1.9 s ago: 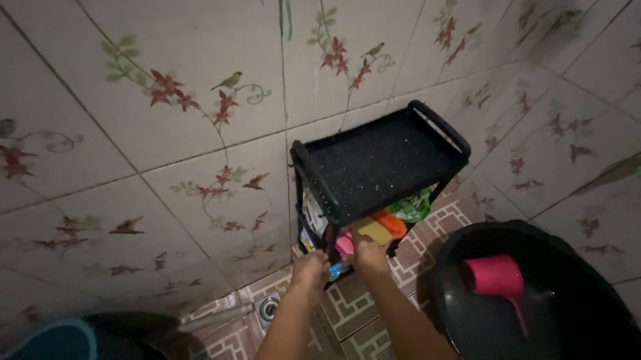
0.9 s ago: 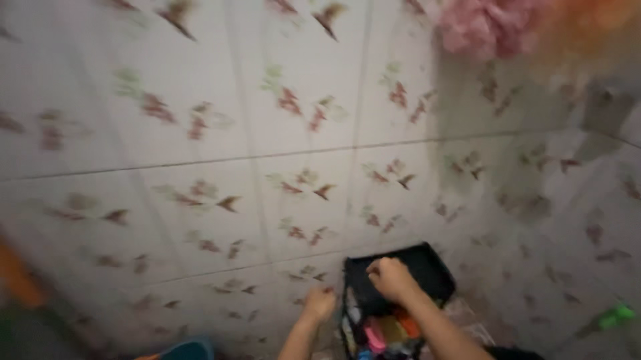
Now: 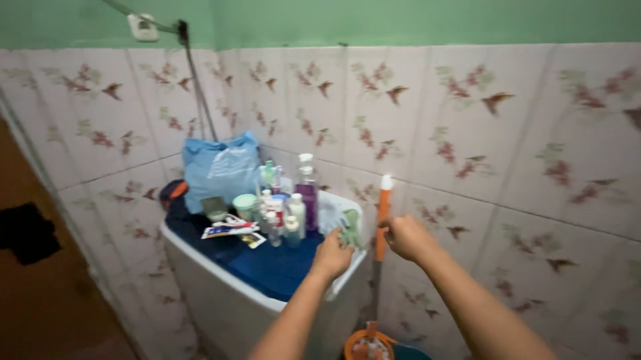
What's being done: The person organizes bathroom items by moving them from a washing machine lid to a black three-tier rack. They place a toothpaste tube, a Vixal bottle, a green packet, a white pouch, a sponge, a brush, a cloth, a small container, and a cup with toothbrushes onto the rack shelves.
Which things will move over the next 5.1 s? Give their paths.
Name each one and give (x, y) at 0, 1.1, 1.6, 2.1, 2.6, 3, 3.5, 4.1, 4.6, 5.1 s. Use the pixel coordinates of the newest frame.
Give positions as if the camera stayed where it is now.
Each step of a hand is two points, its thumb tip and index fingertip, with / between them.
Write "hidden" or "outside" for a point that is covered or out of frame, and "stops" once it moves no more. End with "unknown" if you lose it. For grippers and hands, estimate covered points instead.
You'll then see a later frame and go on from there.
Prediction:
light blue bath glove: (334, 213) (334, 213) (343, 212) (368, 181) (416, 179) (563, 260) outside outside outside outside
light green bath glove: (351, 228) (358, 249) (360, 260) (383, 226) (410, 234) (503, 296) outside outside outside outside
left hand: (351, 249)/(338, 228) (348, 231)/(344, 222) (358, 226)/(349, 225) (372, 196)/(374, 205) (422, 193)/(435, 185) (550, 272)/(566, 256) outside outside outside outside
right hand: (388, 233)/(382, 225) (353, 223)/(359, 216) (357, 224)/(360, 222) (383, 193)/(386, 186) (452, 199)/(458, 178) outside/(627, 265) outside outside outside outside

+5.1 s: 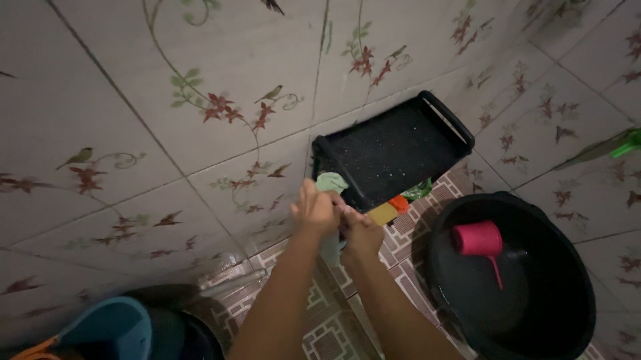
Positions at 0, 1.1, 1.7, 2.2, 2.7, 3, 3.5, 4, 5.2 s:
light blue bath glove: (332, 247) (333, 201) (335, 236) stops
light green bath glove: (330, 184) (318, 177) (303, 179) (314, 187) (311, 165) (315, 164) (314, 163) (313, 166) (312, 193)
left hand: (343, 209)/(339, 207) (331, 211)/(325, 183) (282, 195)/(289, 183) (309, 179)/(311, 170) (305, 162)/(297, 166) (310, 156)/(307, 155) (312, 157)/(307, 156) (311, 164)/(302, 168) (302, 167)/(302, 163)
right hand: (347, 210)/(346, 211) (341, 204)/(333, 211) (315, 176)/(311, 167) (315, 181)/(313, 176) (314, 164)/(316, 181) (321, 162)/(318, 174) (320, 162)/(319, 178) (317, 166)/(313, 183) (305, 161)/(330, 151)

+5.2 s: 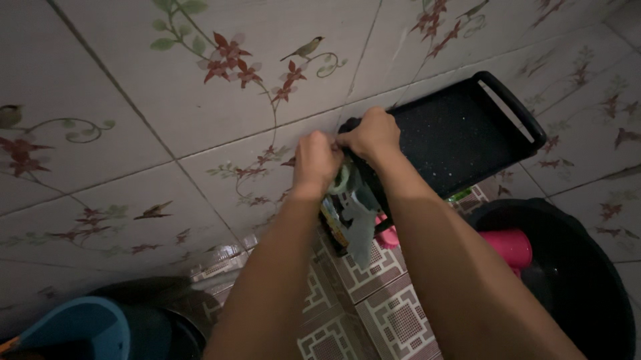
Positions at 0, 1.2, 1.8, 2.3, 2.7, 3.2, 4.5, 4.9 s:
light green bath glove: (342, 177) (357, 181) stops
left hand: (334, 146)/(335, 142) outside unknown

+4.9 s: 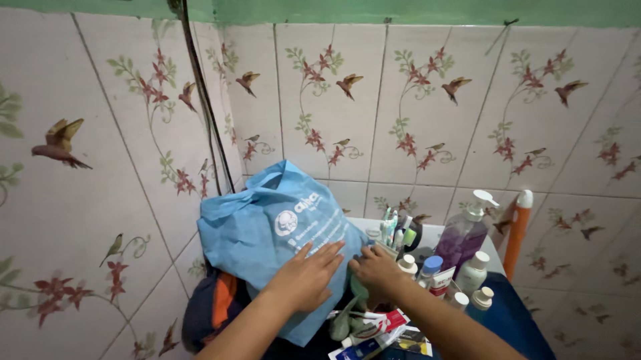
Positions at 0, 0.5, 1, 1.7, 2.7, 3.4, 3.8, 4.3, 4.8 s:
mint green lidded tub: (360, 283) (367, 230) (410, 225) outside outside outside outside outside outside
left hand: (328, 295)/(341, 256) (370, 270)/(351, 197) (416, 250)/(388, 200) outside/(603, 230) outside outside outside outside outside
right hand: (372, 308)/(358, 267) (372, 242)/(373, 203) (407, 223)/(419, 199) outside outside outside outside outside outside

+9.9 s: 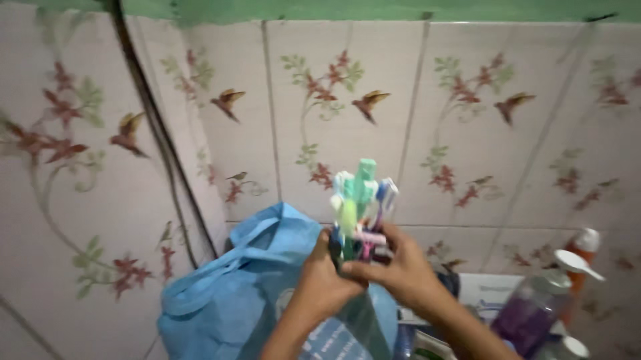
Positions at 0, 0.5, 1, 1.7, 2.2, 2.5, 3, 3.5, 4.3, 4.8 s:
clear glass cup: (354, 257) (315, 286) (317, 300) (312, 294) (301, 292) (304, 297) (315, 295) (321, 319) (421, 298) outside
bunch of toothbrushes: (361, 205) (312, 240) (311, 261) (308, 254) (298, 251) (305, 242) (362, 228) (381, 255) (514, 261) outside
left hand: (368, 276)/(346, 237) (331, 308)/(298, 260) (334, 321)/(322, 280) (327, 317)/(311, 271) (340, 302)/(334, 273) (331, 316)/(319, 271) (335, 321)/(318, 276) (341, 340)/(322, 291) (430, 329)/(414, 273) outside
right hand: (348, 267)/(356, 225) (299, 307)/(318, 253) (338, 280)/(319, 267) (333, 281)/(322, 274) (285, 292)/(318, 223) (295, 260)/(308, 247) (365, 202)/(365, 206) (388, 229)/(389, 235) (505, 219)/(505, 224) outside

